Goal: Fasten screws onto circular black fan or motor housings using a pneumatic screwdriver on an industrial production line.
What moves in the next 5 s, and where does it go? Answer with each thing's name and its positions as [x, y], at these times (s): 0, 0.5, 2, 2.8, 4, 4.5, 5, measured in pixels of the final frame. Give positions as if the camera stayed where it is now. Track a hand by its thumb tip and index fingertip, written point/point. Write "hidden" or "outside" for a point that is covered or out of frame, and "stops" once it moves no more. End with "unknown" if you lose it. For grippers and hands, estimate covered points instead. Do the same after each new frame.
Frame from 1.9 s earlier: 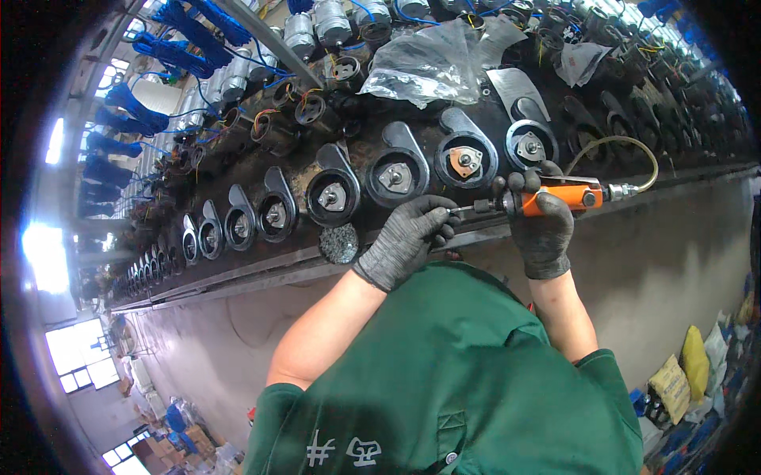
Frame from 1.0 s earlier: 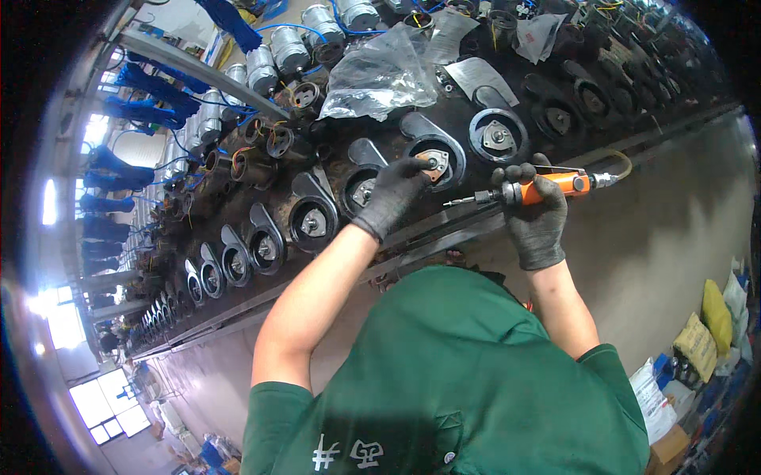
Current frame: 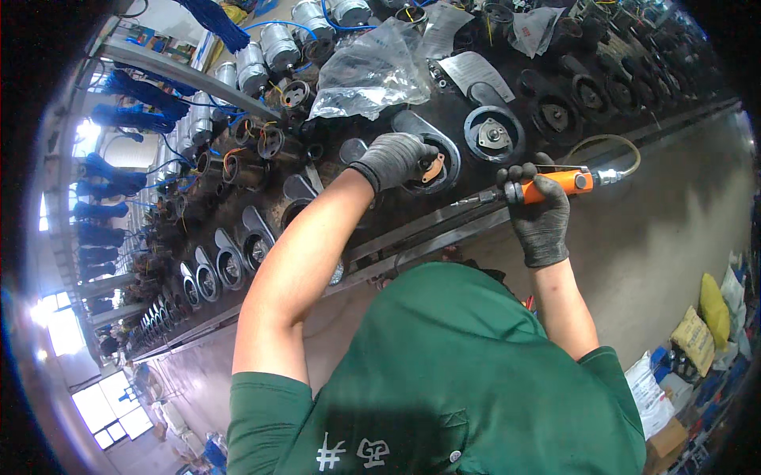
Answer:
orange pneumatic screwdriver: [552, 185] [544, 175] [452, 147] [444, 138] [512, 165] [507, 152] [479, 122]
steel screwdriver bit: [464, 201] [463, 192] hidden hidden [432, 202] [430, 195] [428, 148]
left hand: [420, 164]/[433, 155] [424, 177]/[427, 158] [437, 172]/[429, 159] [438, 174]/[433, 154] [425, 206]/[431, 198] [423, 197]/[430, 192] [429, 212]/[422, 191]
right hand: [541, 180]/[540, 156] [536, 169]/[535, 144] [430, 174]/[429, 143] [425, 165]/[427, 137] [495, 165]/[494, 133] [492, 153]/[485, 130] [459, 122]/[462, 101]

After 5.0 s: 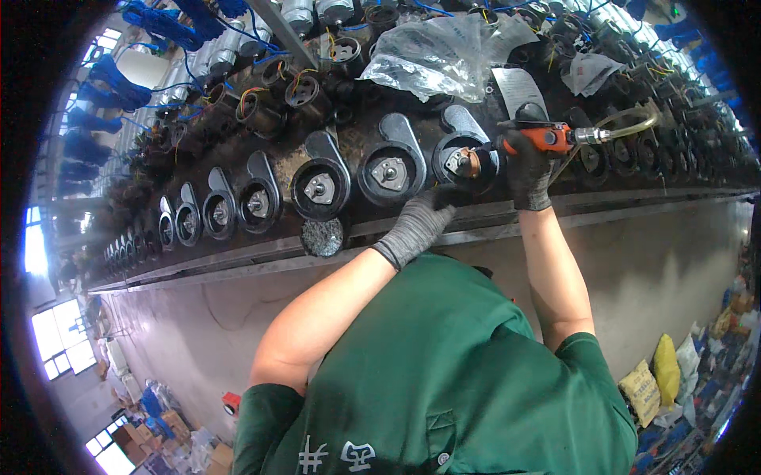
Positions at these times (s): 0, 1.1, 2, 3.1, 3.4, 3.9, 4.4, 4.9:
orange pneumatic screwdriver: [533, 141] [494, 114] [566, 164] [545, 238] [549, 248] [561, 242] [550, 236] [553, 235]
steel screwdriver bit: [477, 148] [466, 155] [482, 166] [456, 221] [458, 227] [435, 233] [461, 224] [463, 233]
left hand: [455, 209]/[451, 187] [417, 192]/[425, 182] [425, 192]/[428, 184] [449, 224]/[452, 218] [448, 230]/[452, 222] [424, 215]/[438, 212] [456, 238]/[454, 224] [450, 240]/[453, 231]
right hand: [515, 134]/[523, 117] [469, 124]/[473, 111] [566, 157]/[564, 129] [553, 243]/[545, 197] [542, 258]/[545, 207] [557, 251]/[561, 207] [546, 244]/[544, 201] [546, 244]/[546, 200]

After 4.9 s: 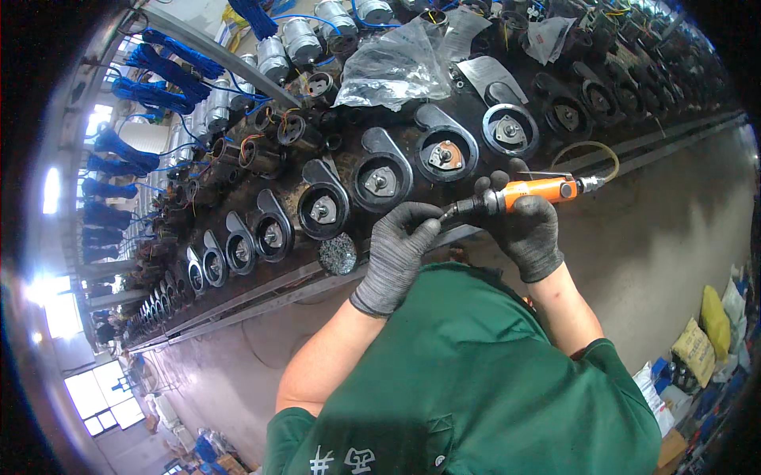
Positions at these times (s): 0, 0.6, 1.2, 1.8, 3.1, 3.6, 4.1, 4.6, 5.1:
orange pneumatic screwdriver: [533, 194] [527, 194] [542, 187] [538, 190] [496, 136] [457, 130] [435, 133] [441, 124] [434, 128]
steel screwdriver bit: [447, 215] [453, 209] [459, 202] [443, 215] [444, 154] hidden hidden hidden hidden
left hand: [435, 224]/[438, 216] [446, 220]/[442, 206] [418, 210]/[422, 197] [433, 218]/[440, 208] [449, 198]/[451, 179] [463, 186]/[464, 169] [462, 181]/[463, 174] stops
right hand: [526, 203]/[517, 163] [519, 210]/[508, 165] [541, 191]/[534, 156] [532, 199]/[527, 158] [480, 143]/[476, 123] [440, 152]/[434, 125] [422, 155]/[414, 130] [425, 153]/[421, 120] [420, 152]/[411, 125]

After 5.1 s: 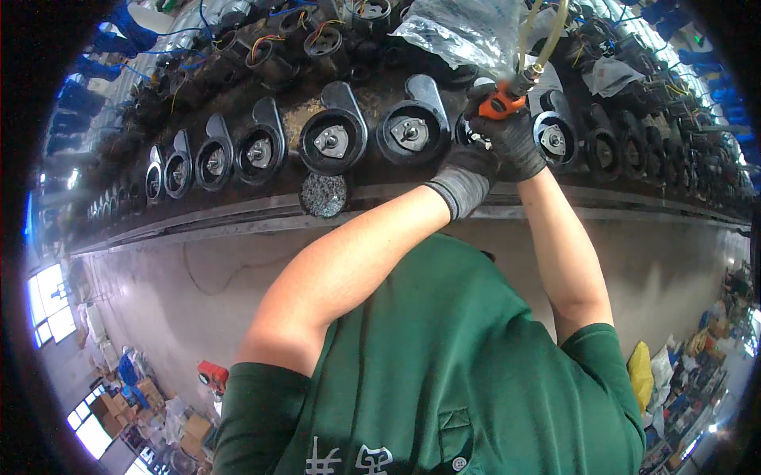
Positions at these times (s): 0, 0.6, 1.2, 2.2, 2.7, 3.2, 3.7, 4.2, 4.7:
orange pneumatic screwdriver: [497, 106] [490, 99] [559, 137] [528, 135] [524, 128] [556, 116] [542, 99] [527, 96] [554, 98]
left hand: [487, 165]/[487, 162] [488, 163]/[487, 160] [481, 167]/[484, 153] [492, 167]/[494, 160] [495, 172]/[503, 165] [494, 176]/[493, 167] [485, 154]/[482, 139] [479, 166]/[480, 152] [477, 169]/[475, 154]
right hand: [471, 121]/[474, 92] [464, 122]/[469, 87] [527, 140]/[533, 120] [503, 142]/[508, 126] [500, 141]/[504, 126] [520, 117]/[531, 96] [509, 102]/[523, 89] [499, 113]/[502, 90] [520, 102]/[521, 95]

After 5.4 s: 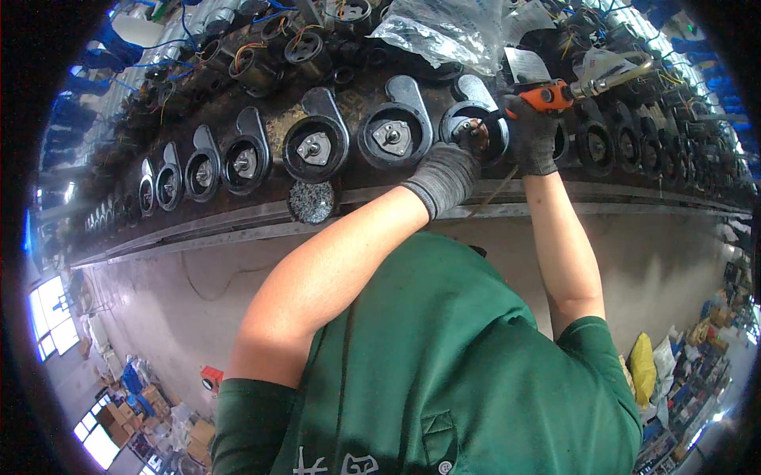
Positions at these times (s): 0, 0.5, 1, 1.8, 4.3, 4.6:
orange pneumatic screwdriver: [535, 100] [533, 96] [519, 93] [509, 85] [588, 309] [624, 300]
round dish of screws: [310, 201] [310, 201] [310, 201] [310, 201] [416, 199] [438, 188]
steel screwdriver bit: [478, 123] [475, 124] [473, 123] hidden [543, 291] [586, 290]
left hand: [464, 167]/[470, 143] [466, 164]/[469, 140] [466, 157]/[469, 134] [466, 160]/[473, 141] [385, 210]/[383, 196] [406, 197]/[394, 186]
right hand: [506, 99]/[516, 94] [505, 100]/[512, 92] [494, 110]/[497, 83] [480, 96]/[488, 78] [577, 303]/[589, 285] [616, 295]/[624, 275]

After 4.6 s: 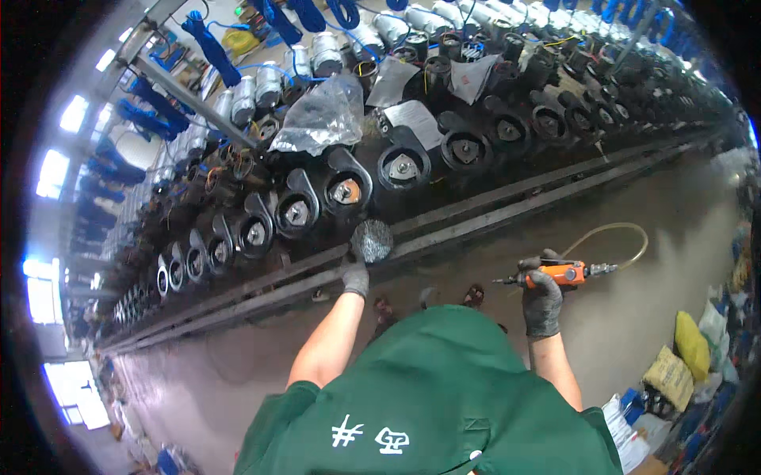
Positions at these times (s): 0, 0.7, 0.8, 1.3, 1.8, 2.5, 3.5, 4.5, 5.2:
orange pneumatic screwdriver: [554, 277] [727, 195] [723, 199] [702, 219] [653, 296] [658, 370] [641, 354] [585, 207] [466, 176]
steel screwdriver bit: [498, 281] hidden hidden hidden [623, 325] hidden hidden [528, 223] [404, 206]
left hand: [361, 257]/[351, 251] [399, 318]/[392, 314] [389, 334]/[380, 329] [392, 378]/[384, 373] [397, 386]/[389, 383] [472, 324]/[461, 317] [477, 321]/[465, 313] [383, 241]/[388, 229] [354, 223]/[363, 227]
right hand: [536, 275]/[545, 252] [722, 192]/[722, 187] [709, 192]/[708, 188] [689, 220]/[686, 215] [650, 293]/[647, 287] [658, 367]/[657, 361] [643, 346]/[642, 347] [582, 205]/[581, 185] [455, 180]/[461, 151]

